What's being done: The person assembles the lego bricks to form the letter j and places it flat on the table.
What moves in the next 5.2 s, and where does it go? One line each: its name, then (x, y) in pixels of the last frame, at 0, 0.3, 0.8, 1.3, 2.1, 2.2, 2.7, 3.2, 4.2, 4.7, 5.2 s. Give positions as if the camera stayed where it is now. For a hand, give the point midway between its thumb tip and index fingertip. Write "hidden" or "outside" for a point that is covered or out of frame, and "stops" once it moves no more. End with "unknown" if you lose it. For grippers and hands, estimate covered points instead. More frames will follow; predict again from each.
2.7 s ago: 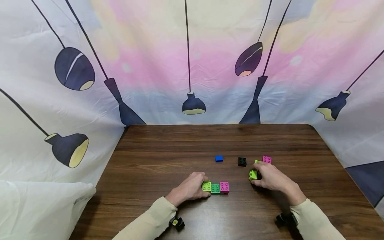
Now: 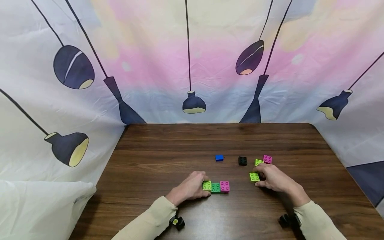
lime green square lego brick: (254, 177) (254, 177) (254, 177) (254, 177) (251, 177) (250, 177) (249, 175) (248, 175) (245, 174) (242, 174) (238, 173)
right hand: (250, 180) (248, 179) (249, 179) (249, 179) (245, 179) (245, 179) (243, 178) (242, 177) (238, 175) (235, 175) (231, 175)

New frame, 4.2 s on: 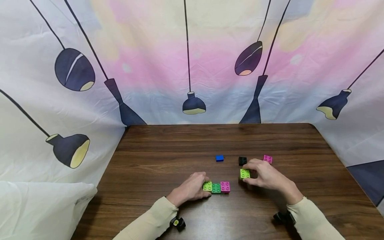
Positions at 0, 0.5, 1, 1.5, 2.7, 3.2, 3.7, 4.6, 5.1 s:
lime green square lego brick: (245, 174) (242, 174) (238, 173) (235, 175) (228, 180) (226, 182) stops
right hand: (238, 176) (235, 176) (231, 176) (228, 178) (221, 183) (220, 185) (218, 186) (218, 187) (221, 188)

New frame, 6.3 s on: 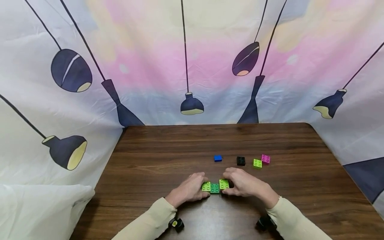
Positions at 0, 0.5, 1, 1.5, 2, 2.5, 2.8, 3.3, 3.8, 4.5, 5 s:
right hand: (219, 189) (217, 188) (218, 188) (221, 187) (226, 181) (233, 175) (236, 172) (240, 167) (244, 164) (247, 164) (250, 164)

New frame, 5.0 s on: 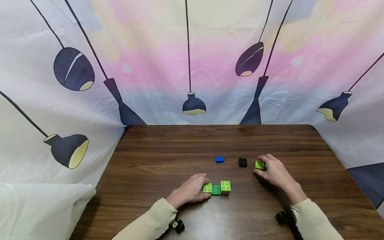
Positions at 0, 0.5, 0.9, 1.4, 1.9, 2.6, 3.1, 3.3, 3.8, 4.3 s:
lime green square lego brick: (260, 165) (260, 165) (259, 165) (260, 165) (260, 165) (259, 165) (258, 166) (258, 165) (255, 165) (252, 166)

